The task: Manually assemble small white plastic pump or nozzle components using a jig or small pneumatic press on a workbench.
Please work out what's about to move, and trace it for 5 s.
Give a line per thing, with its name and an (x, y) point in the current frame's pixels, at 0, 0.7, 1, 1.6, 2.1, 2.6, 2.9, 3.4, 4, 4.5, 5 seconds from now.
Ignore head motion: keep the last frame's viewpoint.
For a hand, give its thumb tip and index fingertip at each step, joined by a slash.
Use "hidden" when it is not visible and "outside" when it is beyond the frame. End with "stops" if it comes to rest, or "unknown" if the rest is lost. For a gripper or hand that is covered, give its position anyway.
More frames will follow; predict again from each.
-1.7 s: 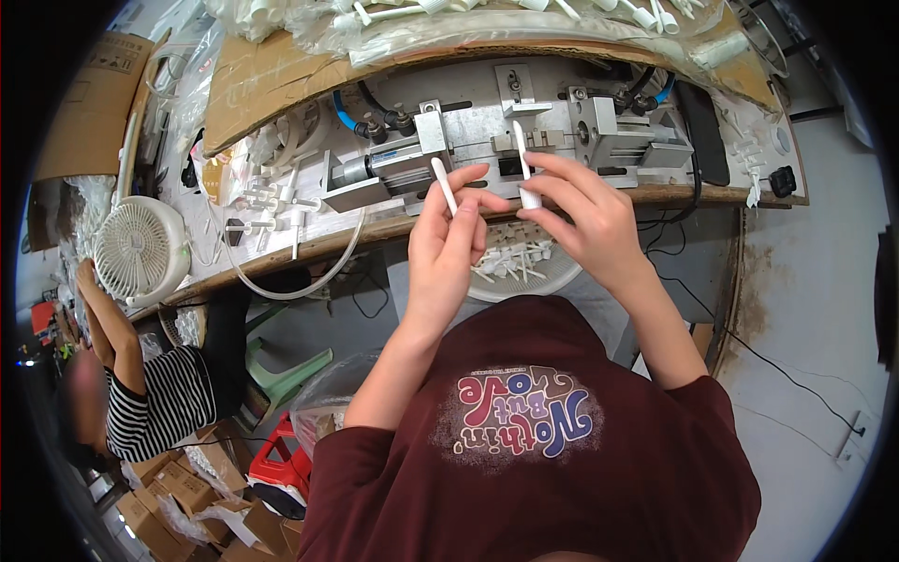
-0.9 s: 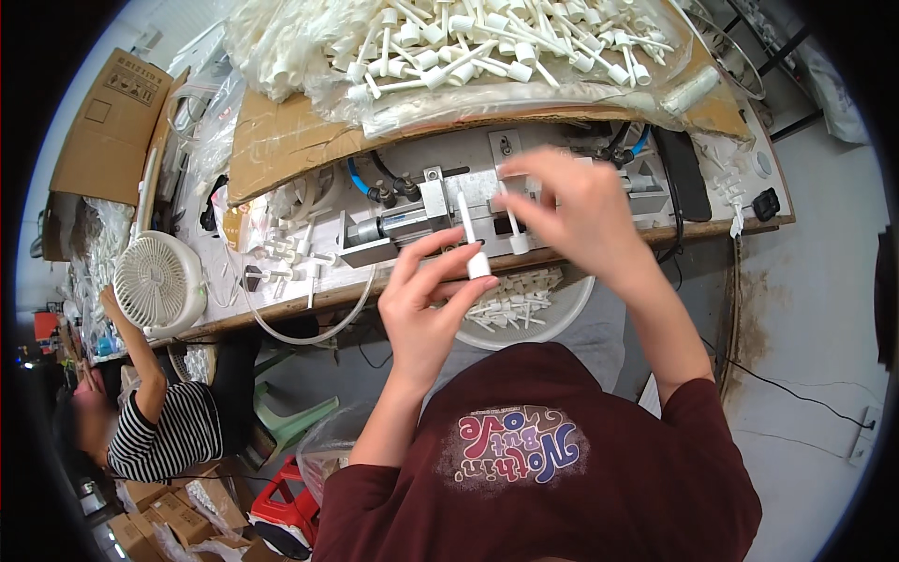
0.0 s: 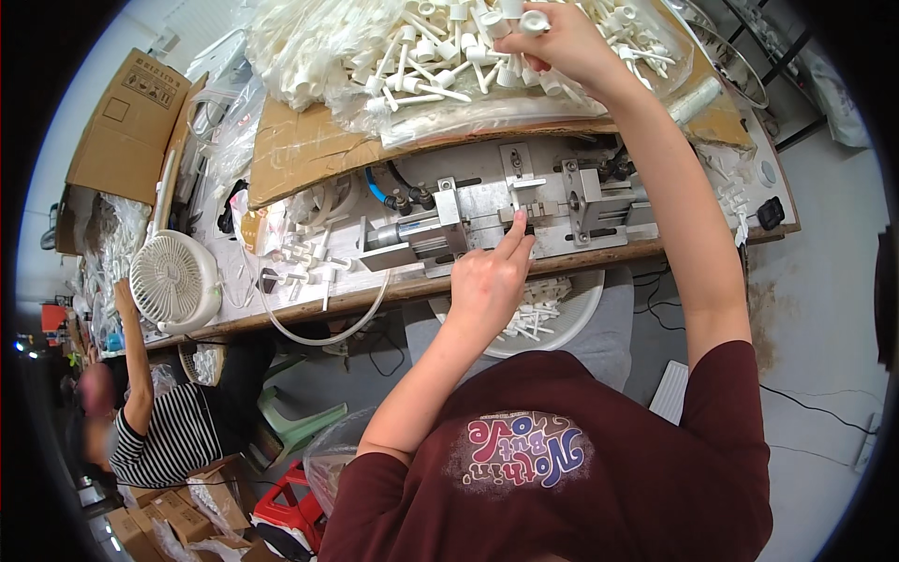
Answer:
bunch of white plastic nozzles: (513, 24) (564, 189) (610, 187) (607, 243) (569, 275) (585, 273) (587, 290) (583, 256) (551, 231) (516, 209) (518, 222)
white plastic nozzle: hidden hidden (527, 251) (515, 210) (517, 231) hidden hidden hidden hidden hidden hidden
white plastic nozzle: hidden hidden hidden hidden (535, 241) (515, 212) (517, 222) hidden hidden hidden hidden
white plastic nozzle: hidden hidden hidden hidden hidden hidden (569, 259) (517, 215) (515, 210) hidden hidden
left hand: (525, 264)/(527, 243) (529, 277)/(535, 237) (533, 294)/(530, 268) (526, 262)/(527, 241) (540, 283)/(540, 251) (524, 261)/(528, 240) (544, 287)/(542, 252) (521, 269)/(527, 247) (523, 264)/(526, 240) (543, 361)/(538, 334) (542, 359)/(529, 346)
right hand: (504, 43)/(508, 37) (539, 206)/(535, 203) (580, 189)/(579, 182) (588, 233)/(588, 218) (554, 268)/(553, 241) (573, 253)/(572, 235) (570, 258)/(571, 246) (561, 261)/(585, 214) (554, 267)/(556, 242) (535, 259)/(530, 246) (526, 186)/(535, 163)

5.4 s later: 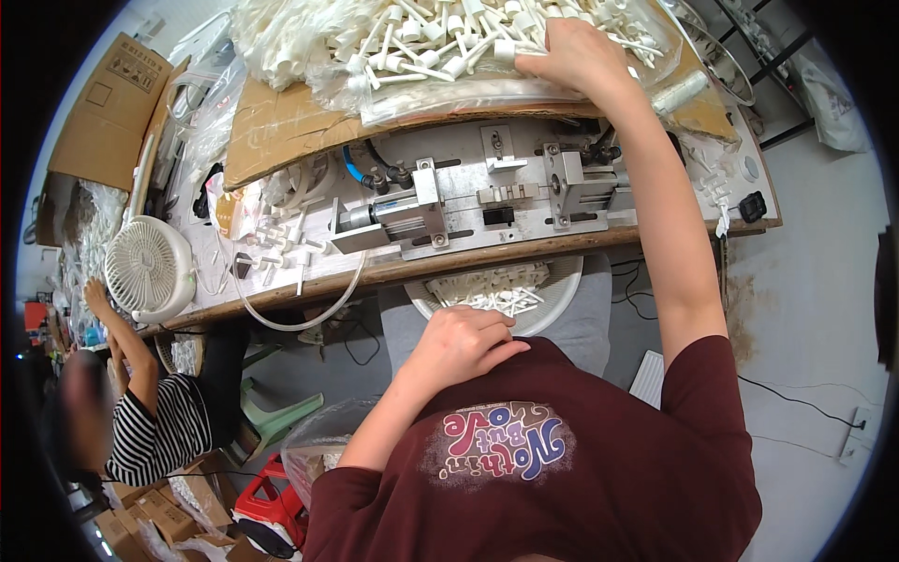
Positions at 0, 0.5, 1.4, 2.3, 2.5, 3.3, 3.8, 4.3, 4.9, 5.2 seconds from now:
bunch of white plastic nozzles: (525, 51) (546, 51) (588, 170) (573, 203) (614, 183) (549, 263) (597, 225) (575, 223) (495, 193) (494, 188)
white plastic nozzle: hidden hidden hidden (538, 247) (506, 227) (497, 202) hidden hidden hidden hidden
white plastic nozzle: hidden hidden hidden hidden hidden (544, 253) (496, 197) (496, 192) hidden hidden
left hand: (521, 347)/(502, 343) (524, 345)/(503, 338) (510, 259)/(511, 234) (532, 278)/(530, 236) (514, 271)/(508, 241) (542, 281)/(536, 245) (507, 250)/(508, 230) (517, 255)/(519, 225) (503, 251)/(504, 228) (505, 247)/(506, 224)
right hand: (525, 63)/(558, 46) (572, 41)/(574, 33) (578, 169)/(570, 178) (573, 189)/(551, 211) (595, 177)/(574, 172) (556, 237)/(537, 206) (601, 207)/(571, 208) (580, 213)/(568, 210) (528, 62)/(561, 31) (520, 55)/(547, 25)

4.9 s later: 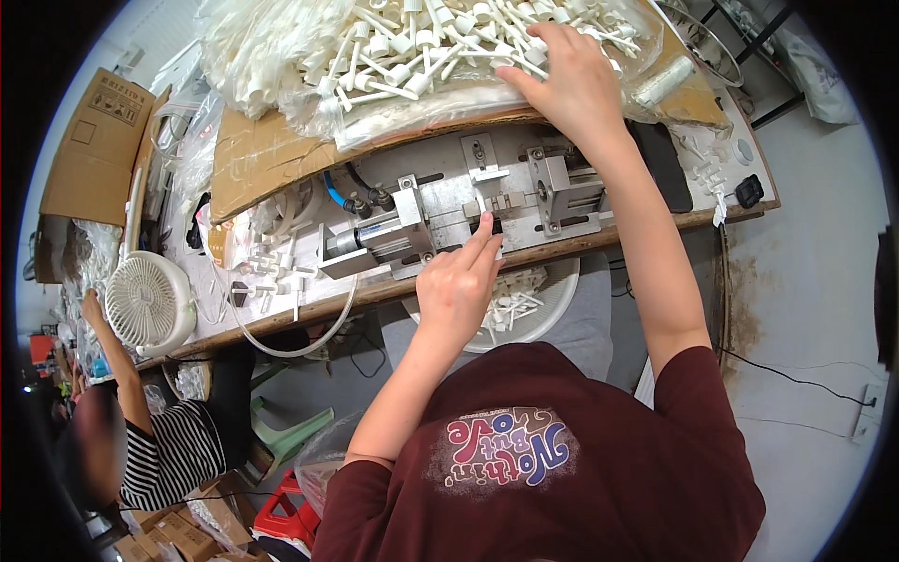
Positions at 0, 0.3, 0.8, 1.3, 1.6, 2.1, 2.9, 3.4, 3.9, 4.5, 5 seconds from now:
bunch of white plastic nozzles: (482, 205) (481, 199) (482, 200) (509, 271) hidden hidden hidden hidden hidden hidden hidden
bunch of white plastic nozzles: hidden (507, 50) (526, 41) (568, 77) (537, 188) (549, 219) (543, 257) (569, 246) (588, 240) (558, 286) (579, 246)
white plastic nozzle: hidden hidden hidden hidden (497, 200) (482, 206) (487, 223) hidden hidden hidden hidden
white plastic nozzle: hidden hidden hidden hidden hidden hidden (510, 233) (481, 201) (484, 206) hidden hidden
white plastic nozzle: hidden hidden hidden hidden hidden hidden hidden hidden hidden (487, 221) (482, 202)
left hand: (496, 263)/(494, 240) (497, 259)/(496, 235) (496, 258)/(495, 235) (534, 283)/(518, 230) (510, 247)/(500, 205) (497, 257)/(497, 239) (521, 285)/(520, 260) (497, 255)/(497, 235) (513, 261)/(506, 243) (496, 265)/(493, 237) (492, 257)/(494, 236)
right hand: (505, 65)/(536, 29) (497, 58)/(523, 24) (530, 56)/(536, 32) (551, 78)/(545, 70) (507, 211)/(509, 200) (537, 211)/(538, 220) (507, 274)/(525, 253) (560, 226)/(552, 239) (574, 226)/(562, 184) (536, 262)/(528, 212) (579, 241)/(550, 244)

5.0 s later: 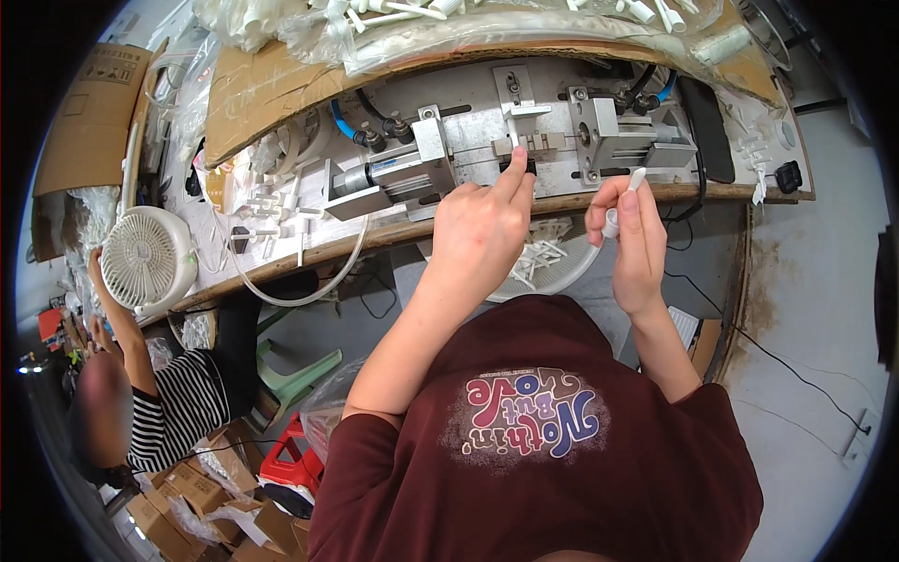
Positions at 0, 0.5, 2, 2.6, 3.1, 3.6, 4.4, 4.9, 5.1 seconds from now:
bunch of white plastic nozzles: (622, 201) (580, 184) (513, 134) hidden hidden hidden hidden hidden hidden
bunch of white plastic nozzles: hidden hidden outside (567, 82) (635, 150) (640, 195) (648, 214) (617, 236) (595, 229)
white plastic nozzle: hidden hidden hidden hidden (514, 174) (513, 141) hidden hidden hidden
white plastic nozzle: hidden hidden hidden hidden hidden hidden (519, 170) (513, 139) (515, 143)
left hand: (521, 202)/(524, 179) (559, 241)/(568, 207) (525, 202)/(527, 179) (507, 202)/(475, 127) (515, 216)/(516, 196) (520, 202)/(527, 180) (528, 215)/(530, 185) (525, 201)/(528, 176) (545, 225)/(549, 171)
right hand: (624, 195)/(589, 194) (574, 176)/(559, 171) outside (534, 65)/(532, 62) (602, 138)/(598, 121) (612, 174)/(609, 144) (589, 196)/(592, 180) (588, 192)/(594, 157) (593, 183)/(593, 147)

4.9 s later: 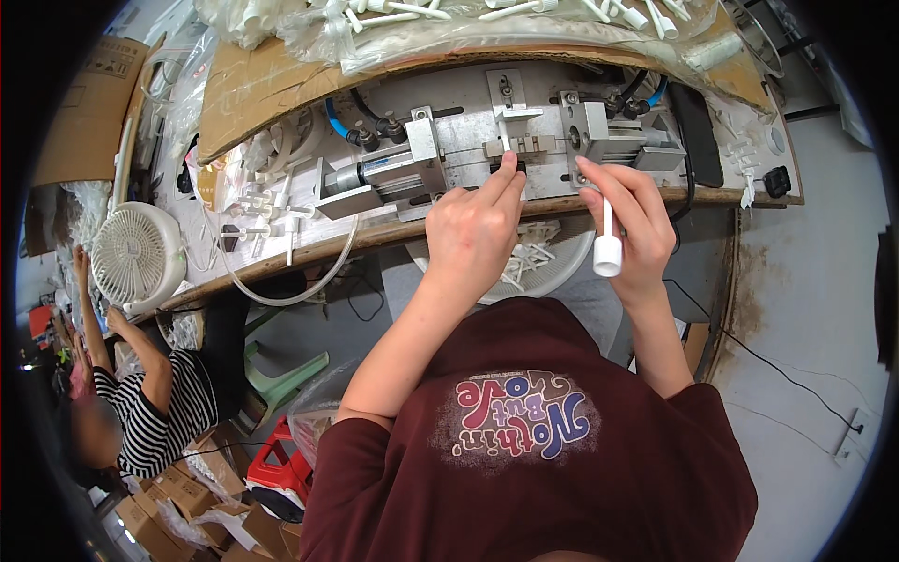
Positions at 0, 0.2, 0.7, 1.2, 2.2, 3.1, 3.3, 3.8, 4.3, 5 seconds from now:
bunch of white plastic nozzles: (607, 237) (585, 230) (500, 173) (507, 137) (508, 152) hidden hidden hidden hidden hidden
bunch of white plastic nozzles: hidden hidden (511, 2) (513, 6) (561, 184) (585, 193) (583, 188) (502, 147) (506, 142) (526, 228)
white plastic nozzle: hidden hidden hidden hidden (547, 208) (506, 144) (507, 155) hidden hidden hidden
left hand: (516, 203)/(519, 179) (535, 227)/(540, 174) (525, 223)/(507, 192) (515, 207)/(517, 186) (550, 229)/(539, 188) (520, 205)/(518, 180) (557, 241)/(560, 196) (514, 211)/(514, 187) (515, 207)/(517, 182) (543, 251)/(535, 189)
right hand: (579, 194)/(586, 160) (584, 185)/(585, 151) (565, 22)/outside outside (562, 206)/(542, 165) (571, 182)/(587, 208) (572, 173)/(579, 199) outside outside outside

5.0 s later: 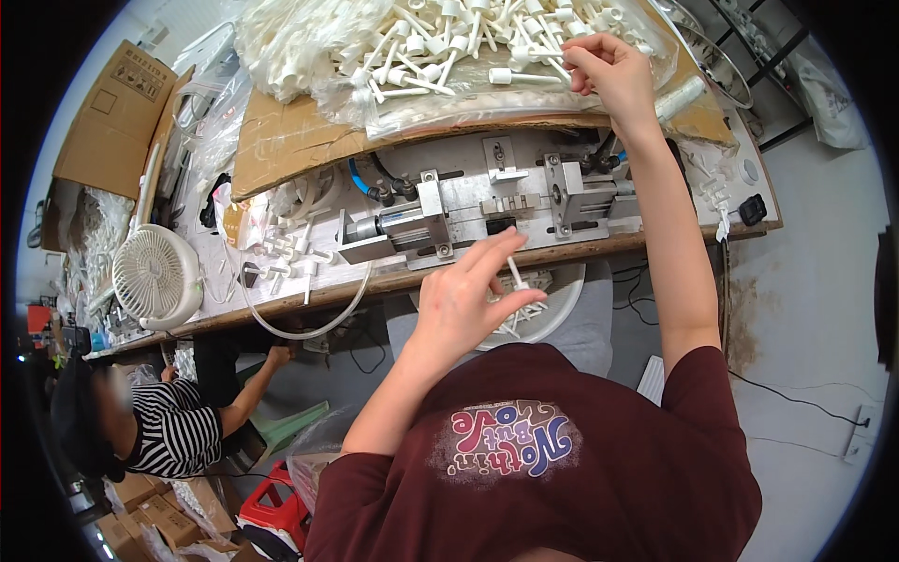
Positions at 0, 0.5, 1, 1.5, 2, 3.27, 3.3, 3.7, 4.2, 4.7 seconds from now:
white plastic nozzle: (562, 70) (493, 263) (519, 216) (499, 205) (498, 196) hidden hidden hidden hidden hidden
white plastic nozzle: (520, 77) (520, 77) (520, 77) (509, 86) (523, 124) (503, 216) (502, 215) (496, 198) (499, 197) hidden
white plastic nozzle: hidden hidden hidden hidden hidden hidden hidden hidden (473, 43) (516, 137)
left hand: (531, 293)/(522, 241) (487, 235)/(482, 270) (494, 256)/(508, 212) (508, 261)/(507, 237) (509, 258)/(509, 236) (517, 313)/(514, 282) (521, 315)/(515, 282) (471, 87)/(462, 81) (467, 65)/(467, 49) (528, 185)/(529, 145)
right hand: (567, 50)/(563, 49) (528, 255)/(531, 248) (536, 187)/(529, 177) (477, 95)/(515, 86) (516, 149)/(515, 123) (525, 264)/(518, 244) (523, 265)/(515, 245) (513, 253)/(509, 241) (511, 252)/(513, 245) (530, 233)/(534, 204)

